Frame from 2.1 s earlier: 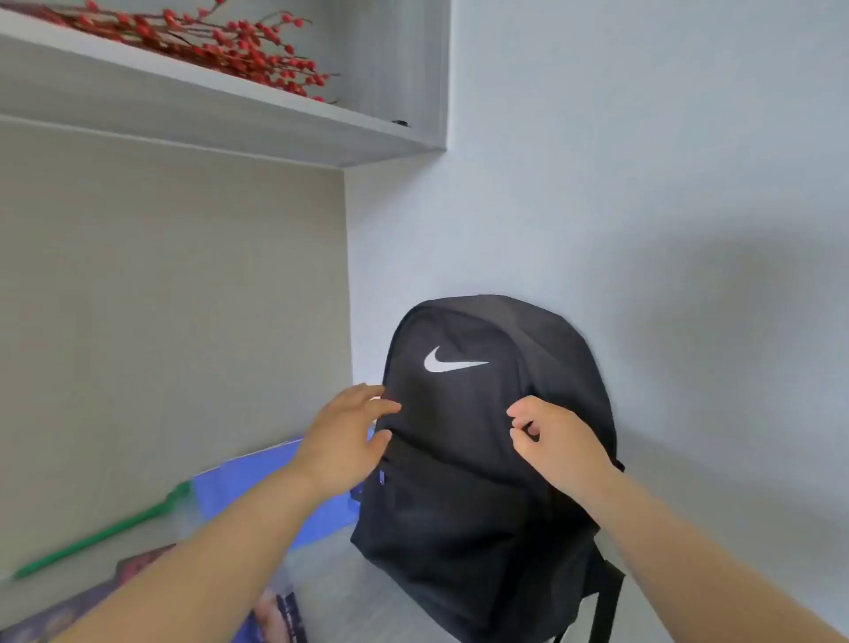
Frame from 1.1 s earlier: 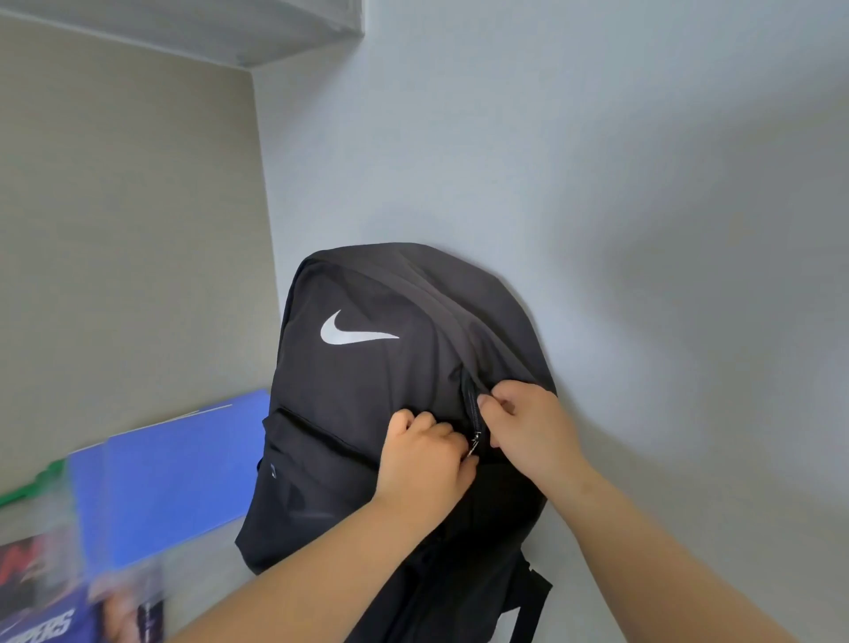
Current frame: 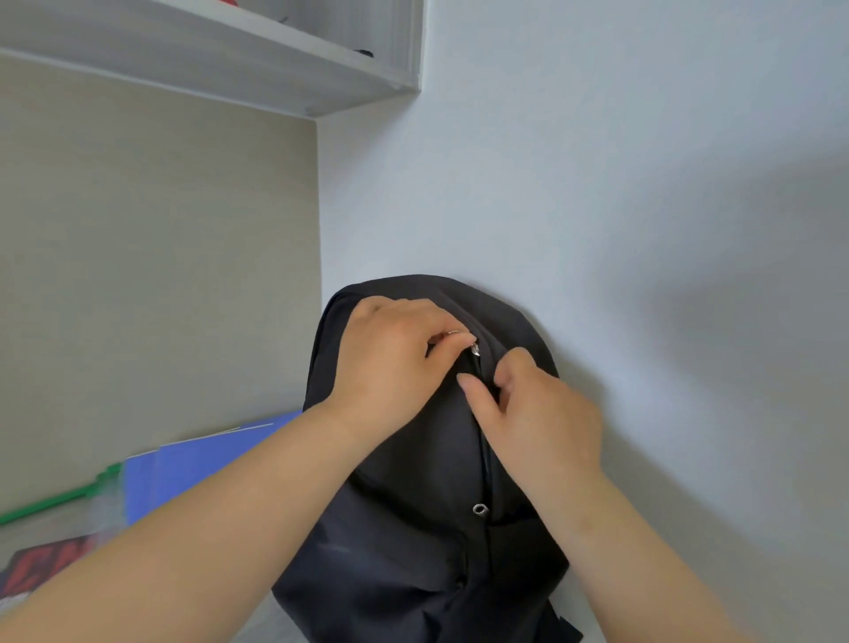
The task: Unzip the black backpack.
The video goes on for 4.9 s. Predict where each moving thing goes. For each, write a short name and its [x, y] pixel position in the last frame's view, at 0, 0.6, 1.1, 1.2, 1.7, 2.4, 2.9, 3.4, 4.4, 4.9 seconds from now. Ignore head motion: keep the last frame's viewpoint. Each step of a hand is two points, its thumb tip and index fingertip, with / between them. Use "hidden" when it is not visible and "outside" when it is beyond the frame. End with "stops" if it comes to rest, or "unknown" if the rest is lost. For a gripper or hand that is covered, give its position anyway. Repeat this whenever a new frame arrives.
black Nike backpack: [431, 471] [399, 453] [408, 452] [406, 450] [416, 461] [439, 448] [423, 452] [425, 460] [433, 494] [438, 470]
left hand: [465, 326]/[465, 340] [348, 275]/[351, 292] [294, 302]/[291, 320] [301, 308]/[299, 324] [294, 320]/[286, 340] [303, 372]/[298, 387] [375, 342]/[377, 306] [346, 340]/[340, 355] [390, 505]/[390, 479] [402, 476]/[406, 445]
right hand: [455, 369]/[494, 383] [407, 347]/[450, 324] [407, 317]/[429, 330] [393, 313]/[417, 314] [366, 293]/[377, 295] [419, 247]/[434, 249] [410, 314]/[406, 323] [446, 292]/[434, 295] [499, 353]/[519, 335] [504, 319]/[519, 304]

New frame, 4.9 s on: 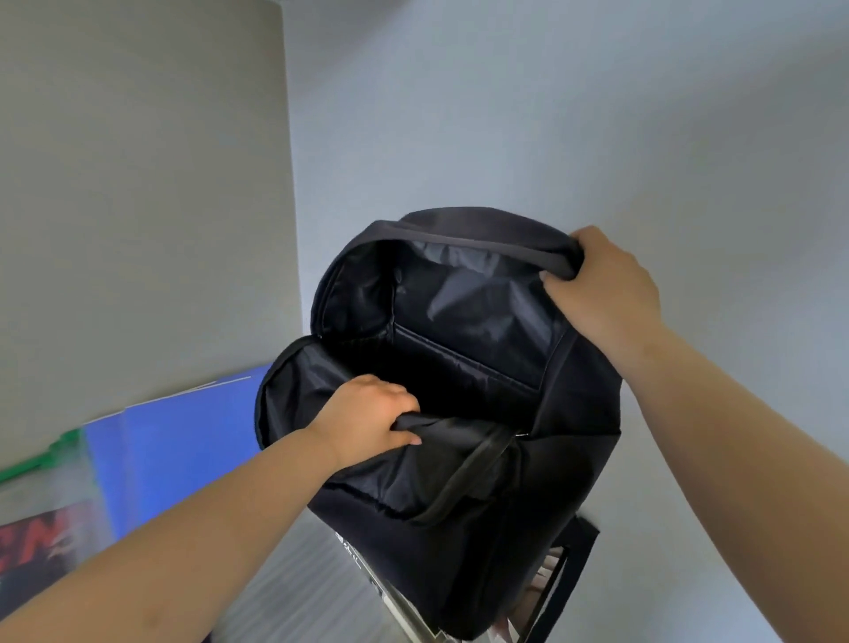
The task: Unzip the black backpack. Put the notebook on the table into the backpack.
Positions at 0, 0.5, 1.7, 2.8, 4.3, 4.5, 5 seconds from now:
black Nike backpack: [451, 418] [440, 425] [145, 550] stops
left hand: [429, 429]/[426, 397] [407, 459]/[400, 408] unknown
right hand: [548, 261]/[562, 244] [512, 305]/[518, 248] outside outside outside outside outside

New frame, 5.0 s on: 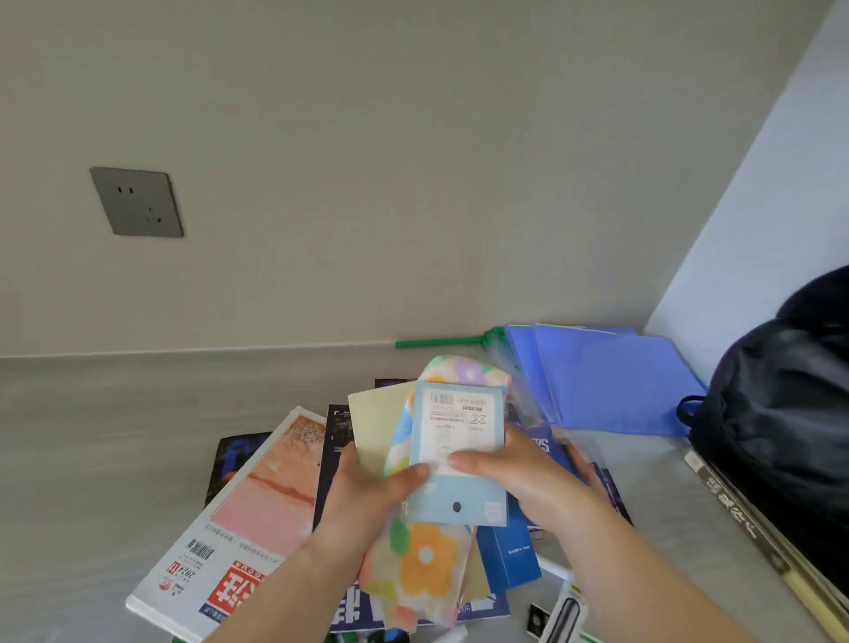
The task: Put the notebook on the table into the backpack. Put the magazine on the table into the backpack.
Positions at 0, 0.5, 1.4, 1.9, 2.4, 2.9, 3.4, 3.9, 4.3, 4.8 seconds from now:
black Nike backpack: [783, 424] [783, 424] outside outside [752, 435] stops
notebook with floral pencil case: [440, 491] [676, 422] outside outside outside hidden hidden hidden hidden hidden
stack of NBA magazines: [537, 464] [537, 464] [537, 464] [537, 464] [537, 464] [537, 464] [473, 464] [470, 463] [439, 457] [418, 464]
left hand: [424, 473]/[406, 446] [600, 374]/[608, 357] outside [824, 425]/outside [767, 416]/[779, 416] [471, 451]/[476, 444] [375, 467]/[337, 442] [417, 454]/[372, 442] [393, 457]/[366, 448] [364, 477]/[338, 449]
right hand: [442, 465]/[441, 432] [690, 423]/[694, 393] outside outside outside [601, 425]/[588, 423] [556, 475]/[586, 444] [510, 493]/[524, 452] [469, 500]/[473, 452] [482, 488]/[474, 468]

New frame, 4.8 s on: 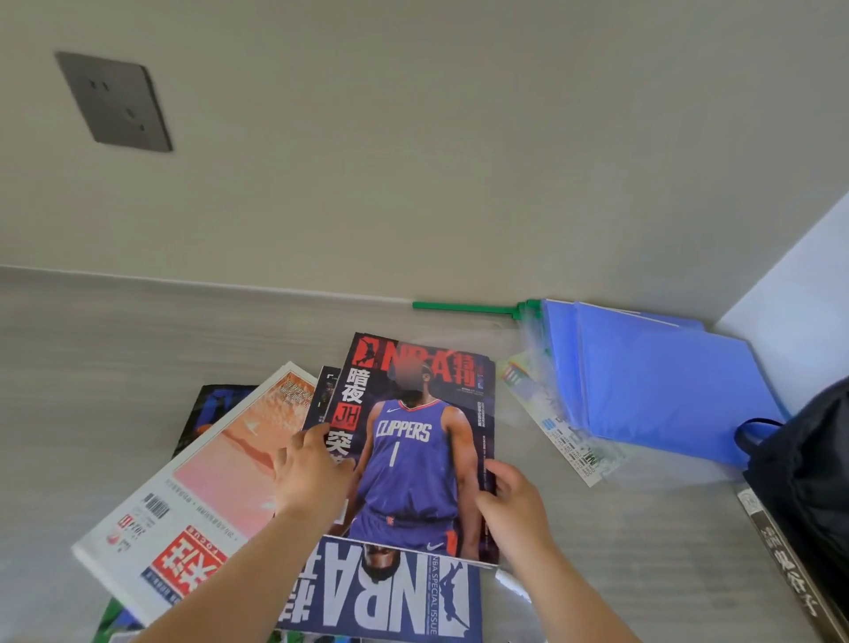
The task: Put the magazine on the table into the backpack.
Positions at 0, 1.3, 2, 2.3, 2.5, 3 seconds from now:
stack of NBA magazines: [409, 451] [333, 433] [210, 348] [225, 357] [209, 364] [179, 393]
left hand: [343, 457]/[321, 419] [288, 409]/[290, 400] [160, 370]/[151, 342] [187, 386]/[170, 360] [188, 379]/[177, 372] [183, 398]/[180, 389]
right hand: [477, 492]/[473, 465] [412, 429]/[410, 421] [332, 378]/[327, 355] [321, 396]/[320, 372] [309, 387]/[326, 331] [258, 311]/[252, 256]

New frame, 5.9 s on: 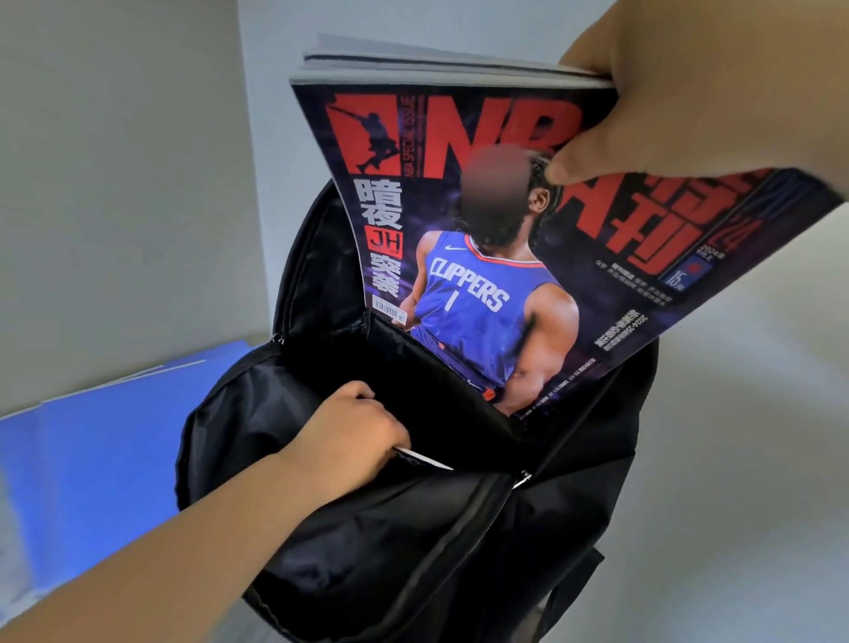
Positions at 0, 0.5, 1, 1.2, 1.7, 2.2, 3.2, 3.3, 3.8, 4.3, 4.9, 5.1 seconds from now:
black Nike backpack: [438, 477] [421, 465] [416, 427] [411, 420] [418, 416] [434, 382] stops
stack of NBA magazines: hidden hidden [421, 355] [435, 383] [448, 362] [439, 334] stops
left hand: [397, 449]/[409, 444] [367, 518]/[381, 499] [359, 524]/[374, 504] [357, 523]/[373, 504] [379, 503]/[386, 480] [328, 424]/[340, 410] unknown

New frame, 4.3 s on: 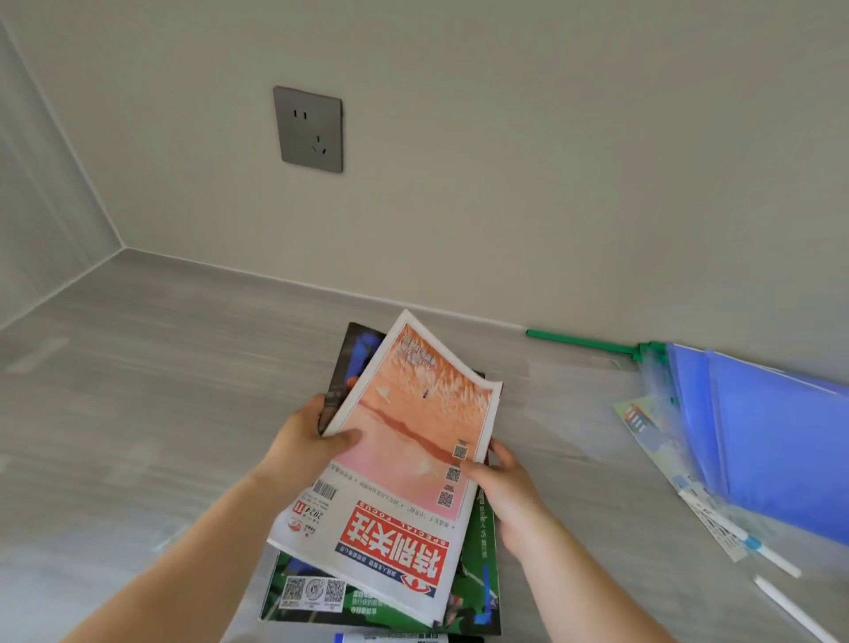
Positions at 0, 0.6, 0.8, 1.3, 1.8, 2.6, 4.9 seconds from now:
pink-covered magazine and dark green magazine bundle: [395, 471] [428, 359] [435, 368] [461, 397] [479, 403] outside hidden
left hand: [359, 430]/[354, 410] [350, 373]/[340, 342] [356, 385]/[350, 352] [389, 412]/[381, 379] [407, 400]/[414, 388] [736, 490]/[800, 503] unknown
right hand: [454, 463]/[460, 441] [476, 389]/[493, 360] [483, 397]/[500, 367] [504, 424]/[513, 401] [525, 427]/[531, 406] outside unknown

